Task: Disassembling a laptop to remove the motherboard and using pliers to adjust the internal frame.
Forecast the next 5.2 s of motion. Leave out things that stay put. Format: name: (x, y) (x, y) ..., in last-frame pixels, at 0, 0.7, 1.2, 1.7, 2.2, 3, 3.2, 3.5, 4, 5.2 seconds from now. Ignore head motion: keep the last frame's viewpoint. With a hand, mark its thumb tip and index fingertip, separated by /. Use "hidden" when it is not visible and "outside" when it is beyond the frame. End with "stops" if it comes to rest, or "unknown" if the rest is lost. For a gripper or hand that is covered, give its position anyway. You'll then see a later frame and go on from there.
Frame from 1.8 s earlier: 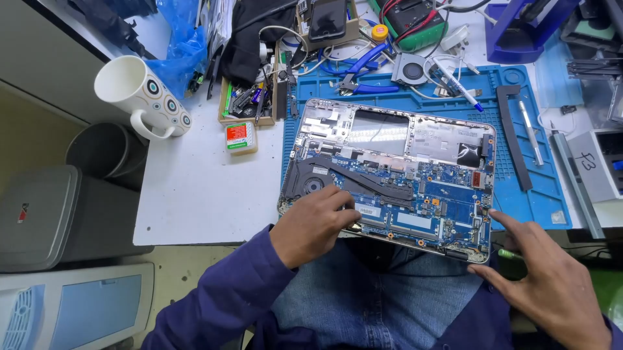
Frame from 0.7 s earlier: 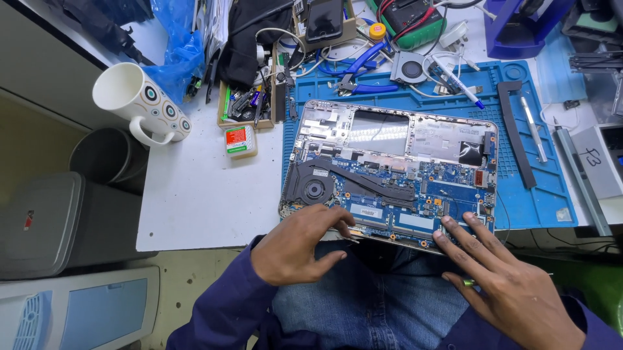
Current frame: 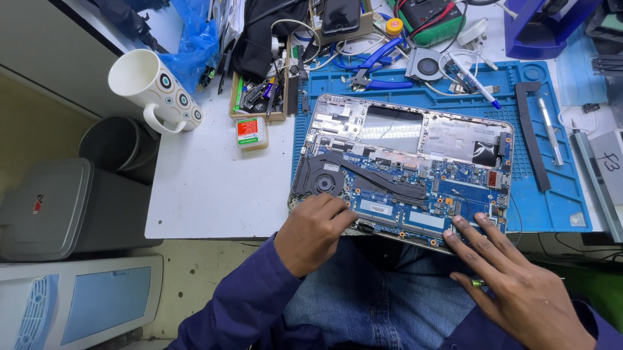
small green screwdriver: (478, 283) (479, 283) (478, 283) (479, 283) (479, 283) (479, 282) (478, 282) (478, 283) (478, 285) (492, 320)
left hand: (334, 216)/(353, 215) (351, 224)/(352, 219) (350, 224)/(349, 219) (354, 223)/(357, 216) (355, 232)/(361, 230) (349, 224)/(354, 218) (353, 225)/(355, 223) (355, 225)/(355, 221) (346, 235)/(356, 229) (336, 207)/(375, 137)
right hand: (455, 285)/(443, 232) (456, 285)/(445, 231) (455, 285)/(445, 231) (455, 284)/(446, 230) (455, 284)/(445, 231) (455, 284)/(445, 231) (456, 282)/(446, 230) (454, 284)/(445, 231) (455, 285)/(446, 232) (456, 296)/(451, 275)

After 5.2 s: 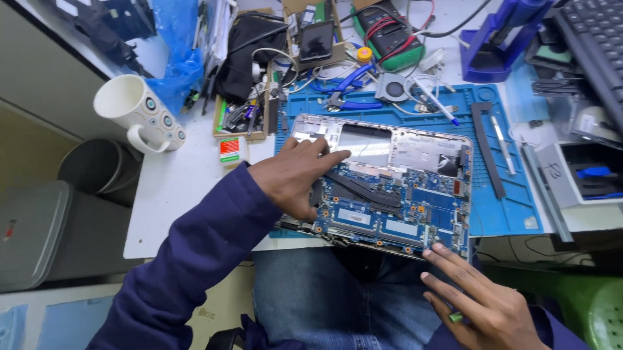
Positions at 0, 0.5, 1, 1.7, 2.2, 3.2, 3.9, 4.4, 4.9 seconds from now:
blue motherboard with cooling fan: (375, 202) (375, 191) (386, 186) (375, 194) (372, 194) (361, 193) stops
small green screwdriver: (457, 317) (505, 277) (506, 274) (462, 275) (437, 252) (438, 251) (437, 251) (438, 250) (441, 258)
left hand: (315, 218)/(349, 153) (310, 194)/(342, 143) (317, 192)/(346, 139) (315, 202)/(337, 152) (315, 203)/(325, 154) (416, 238)/(410, 183) stops
right hand: (425, 297)/(420, 277) (477, 252)/(474, 238) (477, 250)/(478, 227) (437, 253)/(438, 242) (421, 241)/(434, 250) (426, 239)/(431, 245) (426, 239)/(432, 247) (427, 238)/(434, 248) (426, 245)/(432, 252)

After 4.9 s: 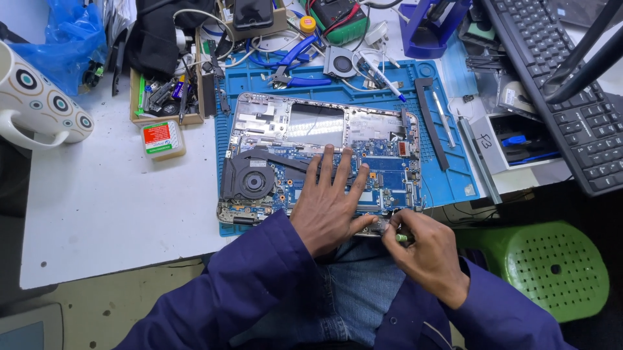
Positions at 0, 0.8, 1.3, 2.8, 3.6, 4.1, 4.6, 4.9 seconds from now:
blue motherboard with cooling fan: (321, 180) (329, 179) (338, 171) (287, 57) stops
open silver laptop chassis: (322, 163) (333, 171) (333, 171) (342, 167) (341, 159) (330, 158) (320, 157) (318, 163)
small green screwdriver: (401, 237) (405, 286) (402, 280) (422, 274) hidden hidden (358, 259) (261, 194)
left hand: (379, 220)/(367, 164) (354, 226)/(357, 146) (363, 224)/(364, 133) (267, 195)/(270, 163) (259, 221)/(241, 201) (246, 219)/(228, 193) (246, 228)/(230, 200) (240, 232)/(224, 210)
right hand: (386, 226)/(393, 231) (382, 279)/(388, 277) (380, 274)/(382, 271) (398, 270)/(400, 274) (406, 285)/(397, 281) unknown

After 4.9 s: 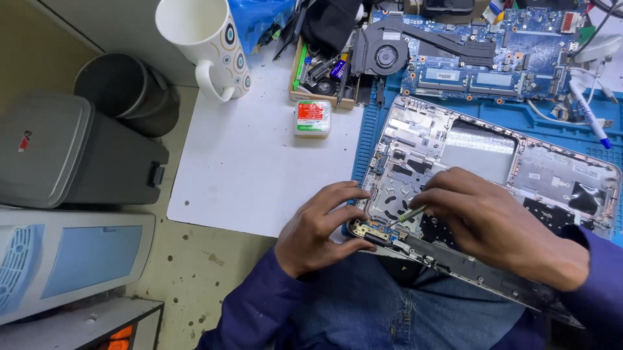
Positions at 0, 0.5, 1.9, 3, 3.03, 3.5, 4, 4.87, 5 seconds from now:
open silver laptop chassis: (487, 199) (485, 199) (487, 201) (488, 201) (488, 201) (490, 205) (493, 203) (510, 208) (510, 206)
small green screwdriver: (410, 214) (398, 210) (401, 211) (405, 211) (405, 211) (404, 210) (450, 228) (463, 231) (464, 231)
left hand: (373, 246)/(366, 217) (375, 246)/(362, 218) (370, 243)/(367, 222) (364, 232)/(371, 210) (364, 232)/(371, 210) (370, 232)/(367, 228) (359, 231)/(377, 235) (390, 239)/(389, 238) (390, 241)/(388, 241)
right hand: (438, 212)/(413, 206) (411, 203)/(395, 205) (381, 225)/(399, 208) (385, 222)/(403, 216) (384, 222)/(403, 217) (382, 226)/(400, 212) (439, 244)/(451, 223) (451, 246)/(455, 229) (451, 246)/(461, 238)

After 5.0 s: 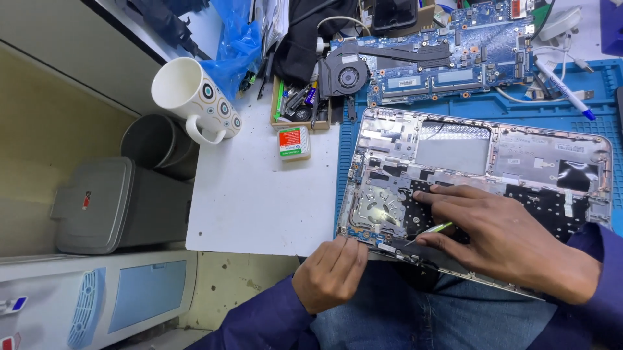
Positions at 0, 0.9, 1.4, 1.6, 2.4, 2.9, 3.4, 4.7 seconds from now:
open silver laptop chassis: (473, 198) (464, 187) (461, 195) (461, 198) (471, 202) stops
small green screwdriver: (437, 228) (438, 235) (565, 231) outside outside outside (612, 294) outside
left hand: (364, 247)/(363, 247) (350, 252)/(337, 220) (354, 262)/(346, 224) (355, 264)/(348, 225) (588, 332)/(600, 306) (550, 290)/(558, 289) (553, 289)/(562, 288) (556, 290)/(557, 290)
right hand: (422, 245)/(439, 236) (425, 251)/(438, 236) (570, 244)/(558, 231) outside outside outside outside/(615, 291) outside

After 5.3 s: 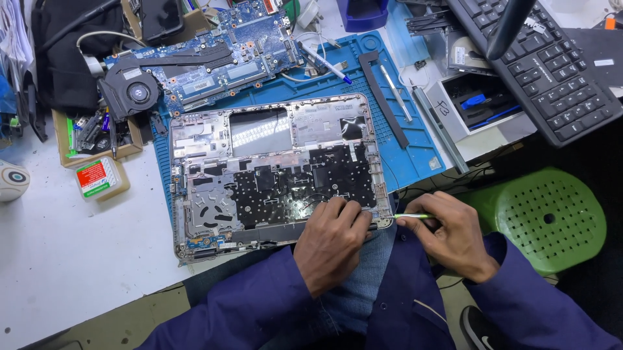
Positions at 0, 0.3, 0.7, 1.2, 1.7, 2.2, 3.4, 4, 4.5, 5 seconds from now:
small green screwdriver: (411, 216) (411, 216) (411, 212) (411, 212) (408, 206) (410, 206) (409, 208) (408, 208) (410, 217) (398, 235)
left hand: (369, 228)/(362, 221) (367, 227)/(362, 219) (370, 229)/(364, 217) (368, 227)/(367, 214) (370, 228)/(367, 213) (369, 228)/(366, 212) (360, 221)/(373, 211) (367, 228)/(374, 215) (370, 221)/(364, 225) (358, 229)/(355, 228)
right hand: (396, 220)/(408, 220) (396, 219)/(408, 219) (395, 217)/(406, 216) (395, 218)/(407, 216) (393, 214)/(404, 211) (396, 215)/(410, 213) (394, 215)/(407, 214) (395, 217)/(405, 212) (415, 222)/(406, 208) (397, 233)/(380, 208)

